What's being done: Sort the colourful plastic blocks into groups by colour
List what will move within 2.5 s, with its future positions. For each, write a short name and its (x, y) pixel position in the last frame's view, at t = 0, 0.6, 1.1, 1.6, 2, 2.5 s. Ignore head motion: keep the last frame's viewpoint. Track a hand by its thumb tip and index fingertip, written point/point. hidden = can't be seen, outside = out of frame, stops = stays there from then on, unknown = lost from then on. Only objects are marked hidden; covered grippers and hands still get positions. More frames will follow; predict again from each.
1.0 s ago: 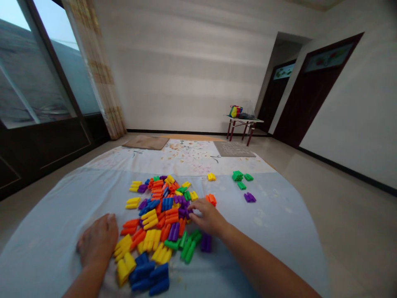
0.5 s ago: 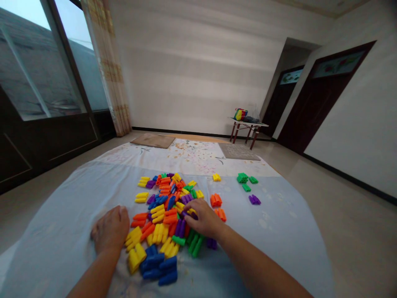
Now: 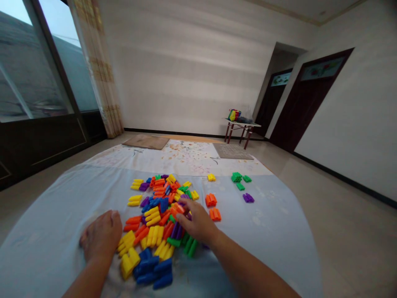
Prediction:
orange plastic block: (177, 211) (182, 217) (216, 208) (214, 211) stops
right hand: (176, 217)/(177, 202) (181, 226)/(183, 213) (217, 212)/(218, 206) (216, 212)/(219, 207) (205, 221)/(202, 217) (164, 219)/(166, 207)

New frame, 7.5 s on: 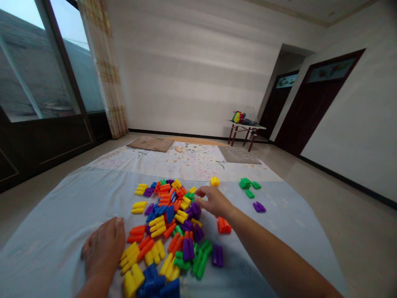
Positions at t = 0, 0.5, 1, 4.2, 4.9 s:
yellow plastic block: (158, 226) (158, 226) (157, 233) (231, 186) (231, 186)
right hand: (197, 198)/(196, 194) (171, 222)/(163, 209) (162, 246)/(161, 233) (235, 212)/(230, 211) (227, 219)/(220, 215)

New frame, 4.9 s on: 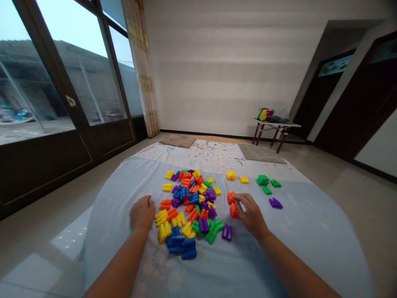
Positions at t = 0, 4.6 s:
right hand: (237, 203)/(230, 200) (250, 207)/(246, 205)

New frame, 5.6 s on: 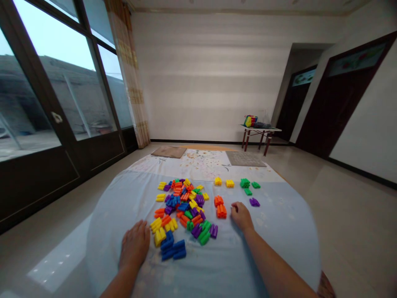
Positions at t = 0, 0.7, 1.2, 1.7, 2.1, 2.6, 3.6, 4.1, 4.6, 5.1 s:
yellow plastic block: hidden hidden hidden hidden hidden hidden hidden hidden (170, 192) (175, 199)
left hand: (146, 229)/(145, 222) (147, 214)/(147, 210) (184, 183)/(182, 179) (185, 197)/(186, 193) (169, 183)/(167, 180) (175, 185)/(177, 190) (155, 200)/(157, 199) (149, 203)/(154, 204) stops
right hand: (234, 209)/(231, 207) (233, 208)/(230, 208) (233, 207)/(229, 208) (232, 208)/(229, 208) (232, 208)/(229, 208) (233, 208)/(229, 208) (233, 208)/(230, 207) (206, 195)/(203, 192) (168, 195)/(173, 191) (179, 205)/(177, 193)

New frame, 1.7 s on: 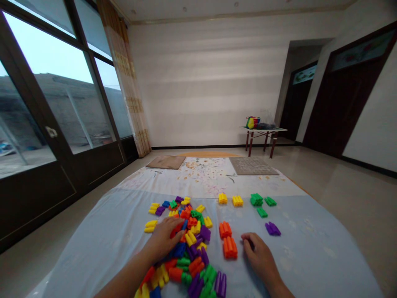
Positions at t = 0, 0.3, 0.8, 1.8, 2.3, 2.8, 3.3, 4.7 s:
yellow plastic block: hidden hidden hidden hidden hidden (164, 219) (168, 233) (197, 236)
left hand: (182, 229)/(184, 220) (163, 205)/(162, 200) (169, 210)/(173, 214) (141, 235)/(147, 230) (134, 240)/(143, 237) (134, 240)/(143, 240) (136, 238)/(143, 235) (178, 248)/(178, 224)
right hand: (246, 241)/(241, 241) (246, 241)/(241, 241) (246, 241)/(242, 241) (247, 242)/(242, 239) (208, 227)/(204, 222) (161, 224)/(168, 217) (173, 243)/(170, 224) (199, 250)/(199, 227)

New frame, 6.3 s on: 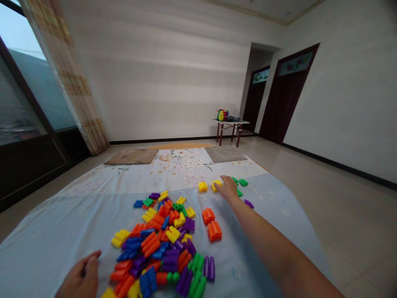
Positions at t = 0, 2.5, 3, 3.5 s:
right hand: (216, 185)/(220, 178) (247, 202)/(252, 196) (247, 205)/(249, 199) (248, 205)/(252, 195)

